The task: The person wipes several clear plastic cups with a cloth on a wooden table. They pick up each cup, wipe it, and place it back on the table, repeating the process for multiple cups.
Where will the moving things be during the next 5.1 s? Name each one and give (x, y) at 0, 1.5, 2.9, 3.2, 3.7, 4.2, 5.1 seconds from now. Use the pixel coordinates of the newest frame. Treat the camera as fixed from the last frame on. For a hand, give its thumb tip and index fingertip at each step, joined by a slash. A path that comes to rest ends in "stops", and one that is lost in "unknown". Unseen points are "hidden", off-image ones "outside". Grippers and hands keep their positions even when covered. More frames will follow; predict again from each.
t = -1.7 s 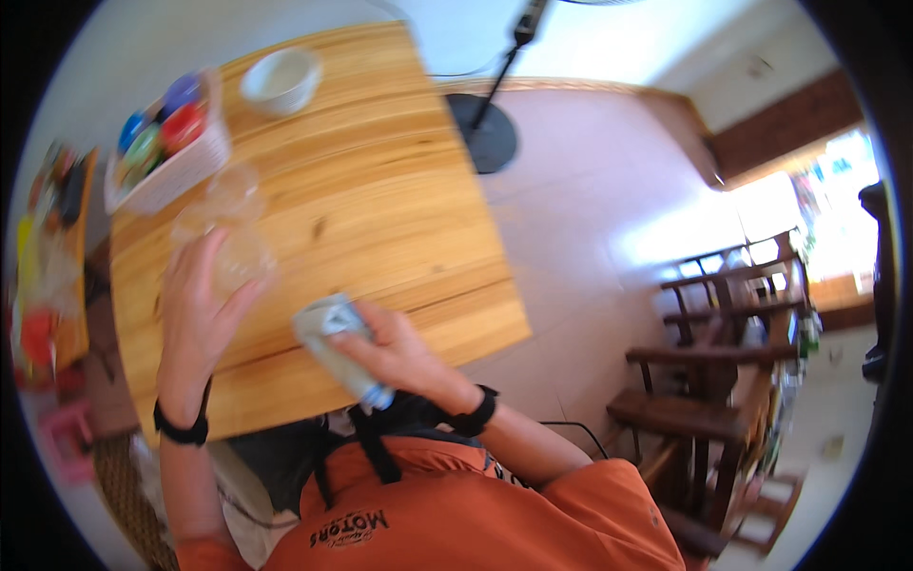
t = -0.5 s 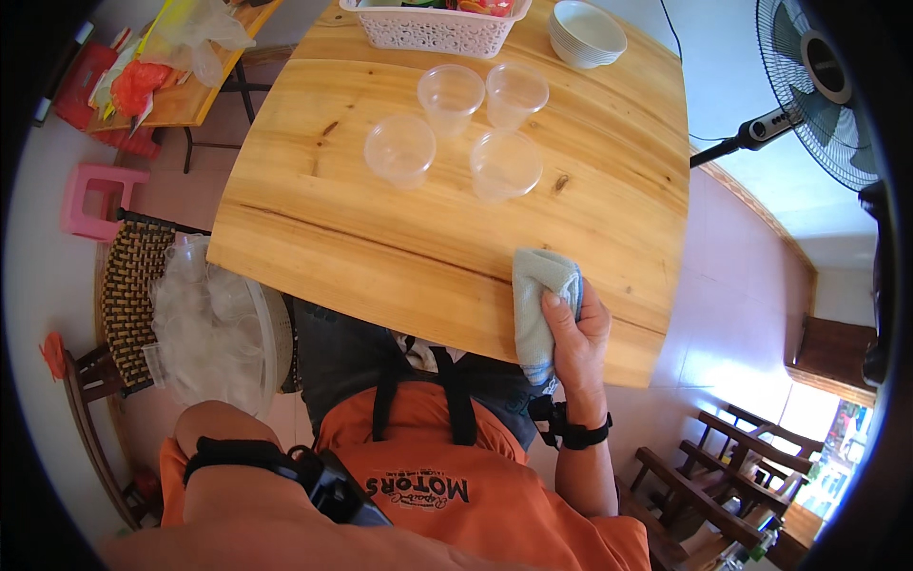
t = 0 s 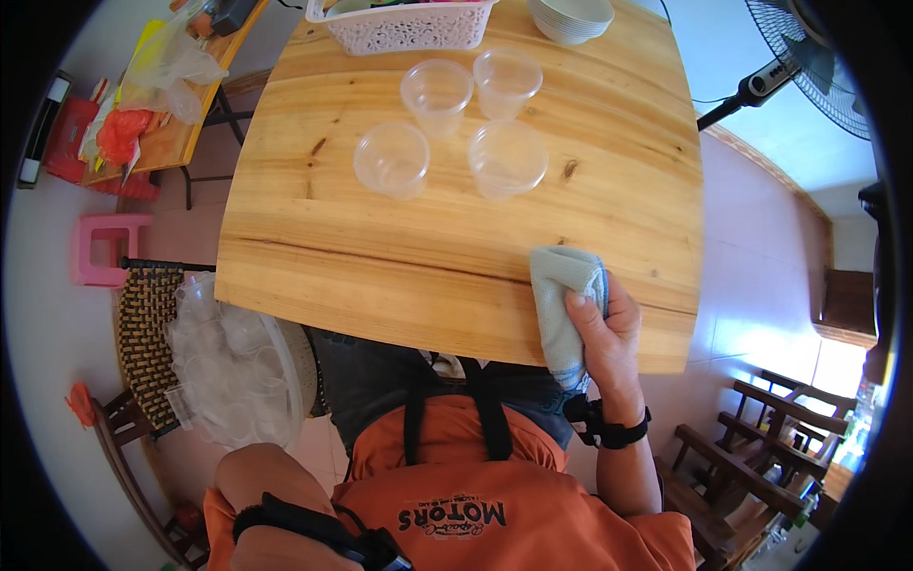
light blue cloth: (565, 308) (557, 305) (569, 293) (570, 294) (564, 310) (486, 384) (490, 345)
clear plastic cup: hidden hidden hidden (199, 374) (203, 401) (270, 391) (469, 345)
left hand: outside outside (190, 371)/(185, 368) (199, 379)/(198, 380) (208, 396)/(208, 396) (440, 384)/(430, 388) (450, 319)/(453, 285)
right hand: (571, 293)/(564, 269) (564, 296)/(557, 267) (578, 290)/(573, 260) (579, 288)/(575, 256) (566, 304)/(558, 268) (463, 374)/(476, 353) (487, 345)/(491, 290)

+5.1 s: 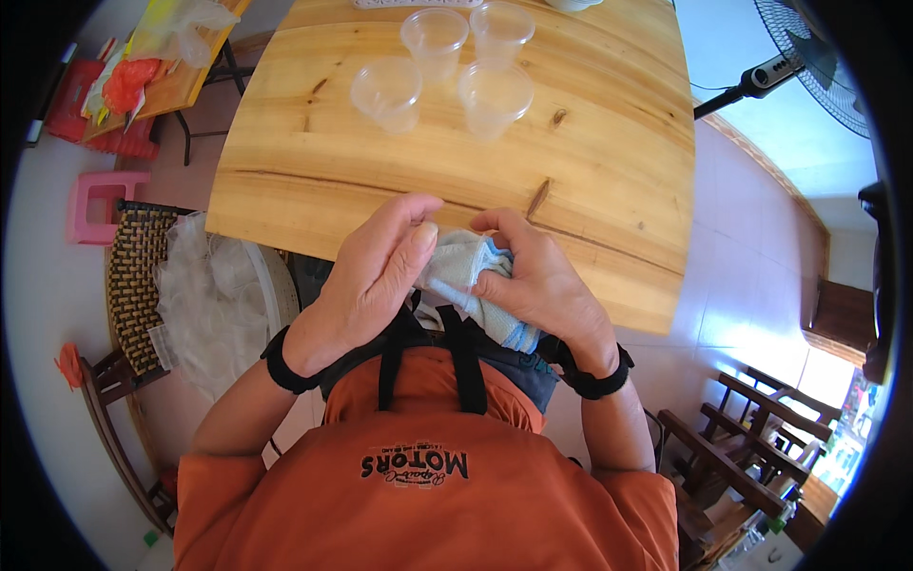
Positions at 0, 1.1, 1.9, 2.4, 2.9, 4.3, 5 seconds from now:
light blue cloth: (471, 277) (441, 307) (476, 345) (476, 302) (446, 317) (478, 302) (574, 260)
clear plastic cup: (448, 268) (425, 306) (392, 300) (418, 328) (397, 252) (413, 221) (563, 178)
left hand: (430, 237)/(437, 210) (395, 257)/(421, 261) (374, 278)/(378, 249) (390, 238)/(432, 277) (339, 211)/(388, 225) (427, 261)/(400, 189) (440, 283)/(435, 244)
right hand: (467, 276)/(475, 224) (438, 317)/(442, 248) (447, 332)/(448, 301) (475, 266)/(445, 258) (439, 294)/(438, 279) (474, 306)/(502, 230) (574, 255)/(590, 204)

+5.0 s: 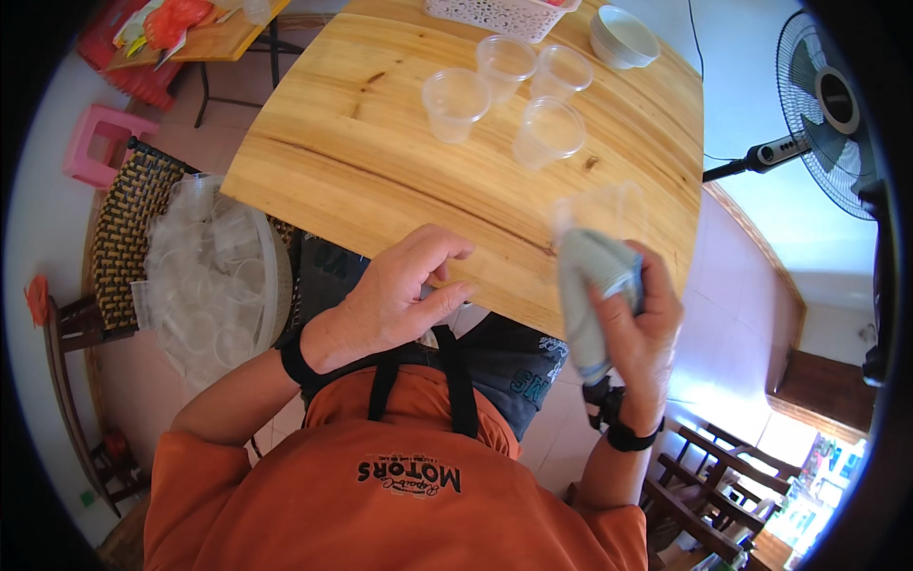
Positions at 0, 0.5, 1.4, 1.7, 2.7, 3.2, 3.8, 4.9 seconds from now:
light blue cloth: (593, 291) (623, 172) (634, 202) (627, 217) (527, 322) (557, 274) stops
clear plastic cup: (596, 217) (633, 120) (617, 165) (616, 168) (469, 222) (386, 37) (440, 49) (434, 60)
left hand: (463, 293)/(465, 255) (458, 260)/(450, 260) (457, 259)/(449, 261) (457, 258)/(449, 260) (431, 215)/(421, 232) (358, 37)/(362, 54) (416, 33)/(412, 59) (219, 243)/(208, 229)
right hand: (595, 286)/(614, 244) (621, 145)/(632, 134) (635, 185)/(651, 148) (629, 203)/(641, 175) (530, 336)/(552, 264) (559, 264)/(579, 235) (551, 267)/(572, 237) (562, 270)/(580, 240)

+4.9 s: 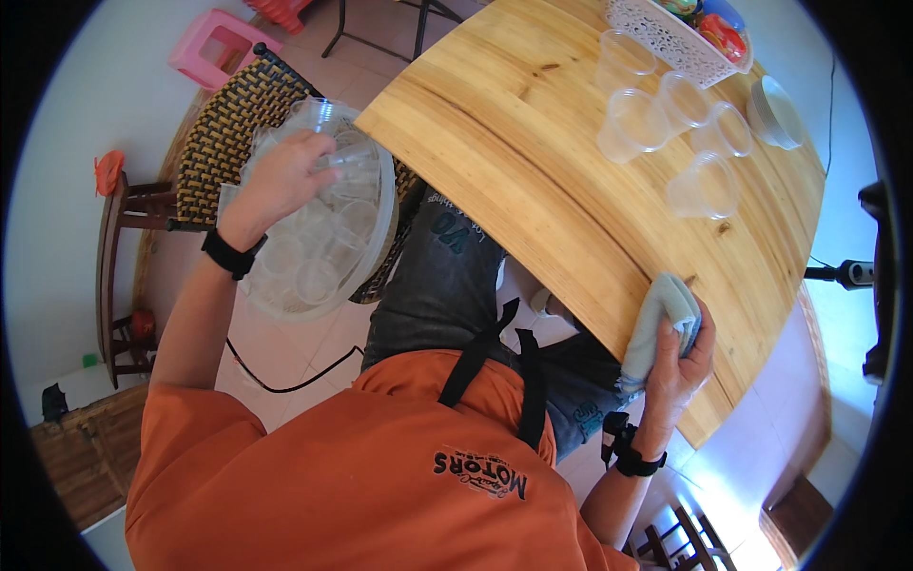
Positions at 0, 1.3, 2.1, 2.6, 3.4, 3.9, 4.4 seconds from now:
light blue cloth: (659, 325) (527, 330) (520, 329) (512, 360) (532, 342) (535, 336) (603, 323)
clear plastic cup: (340, 160) (505, 318) (522, 331) (527, 354) (539, 342) (545, 334) (523, 159)
left hand: (334, 174)/(326, 156) (506, 343)/(520, 276) (528, 271)/(503, 312) (521, 365)/(530, 307) (530, 341)/(540, 290) (545, 348)/(541, 292) (499, 186)/(493, 119)
right hand: (668, 322)/(691, 299) (536, 350)/(554, 295) (516, 340)/(543, 289) (497, 355)/(507, 314) (513, 354)/(534, 300) (514, 339)/(535, 285) (591, 329)/(602, 289)

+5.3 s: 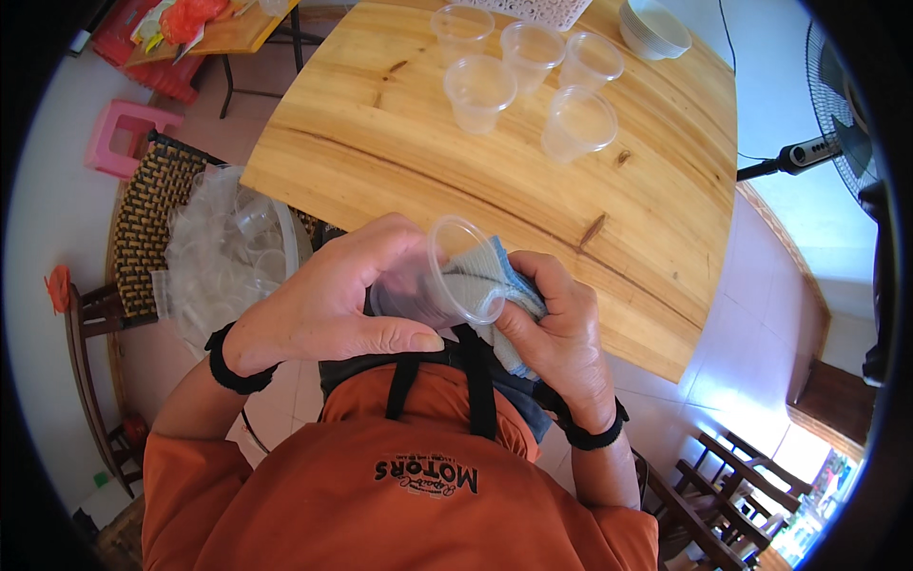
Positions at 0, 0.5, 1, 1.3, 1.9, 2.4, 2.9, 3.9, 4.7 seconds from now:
light blue cloth: (499, 291) (473, 291) (488, 281) (503, 270) (524, 256) (519, 256) (516, 256) (534, 261) (529, 259)
clear plastic cup: (439, 280) (447, 269) (462, 260) (401, 141) outside (449, 4) (461, 28) (465, 37) (465, 37)
left hand: (434, 345)/(440, 241) (442, 344)/(448, 209) (467, 314)/(495, 186) (412, 200)/(413, 63) outside (471, 4)/outside (466, 36)/outside (249, 292)/(237, 259) (262, 299)/(230, 240)
right hand: (483, 304)/(503, 261) (467, 315)/(482, 268) (476, 307)/(490, 259) (501, 282)/(518, 240) (522, 261)/(539, 230) (517, 260)/(536, 228) (515, 261)/(535, 231) (532, 262)/(550, 230) (530, 263)/(551, 235)

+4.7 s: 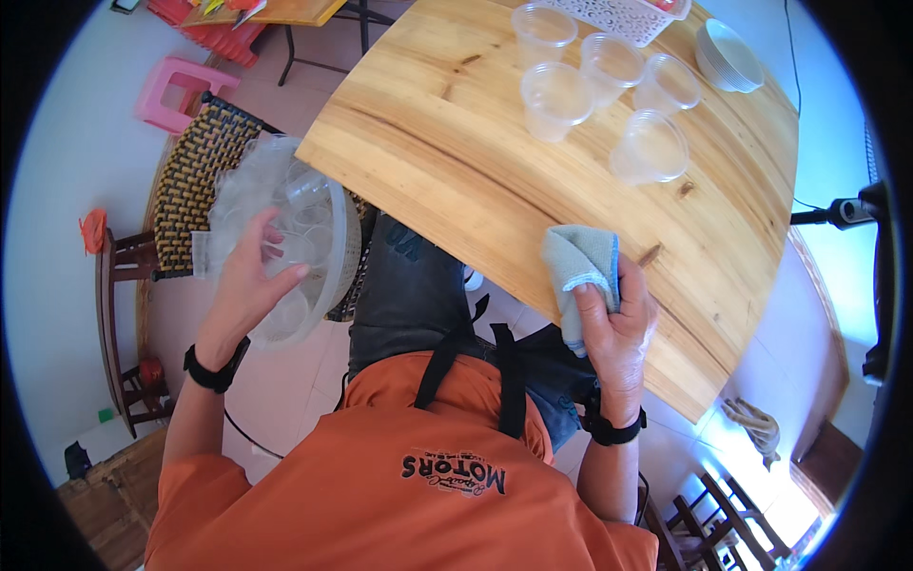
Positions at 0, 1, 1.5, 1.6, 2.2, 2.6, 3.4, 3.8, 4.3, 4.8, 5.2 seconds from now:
light blue cloth: (579, 277) (538, 338) (521, 316) (519, 320) (521, 343) (542, 333) (526, 338) (522, 343) (601, 330) (595, 310) (545, 325)
clear plastic cup: (294, 246) (534, 331) (526, 320) (525, 324) (527, 345) (542, 334) (532, 334) (523, 337) (511, 281) (518, 280) (519, 255)
left hand: (304, 274)/(278, 211) (515, 371)/(573, 279) (519, 266)/(519, 295) (518, 271)/(518, 301) (519, 332)/(524, 297) (529, 316)/(530, 300) (527, 309)/(529, 300) (525, 315)/(519, 299) (482, 307)/(507, 248) (529, 341)/(535, 227) (498, 231)/(539, 201)
right hand: (580, 282)/(604, 256) (518, 330)/(531, 297) (523, 319)/(557, 273) (521, 322)/(554, 278) (507, 352)/(532, 310) (516, 342)/(551, 287) (509, 339)/(528, 288) (514, 350)/(526, 306) (600, 314)/(591, 290) (588, 309)/(598, 270) (533, 329)/(570, 295)

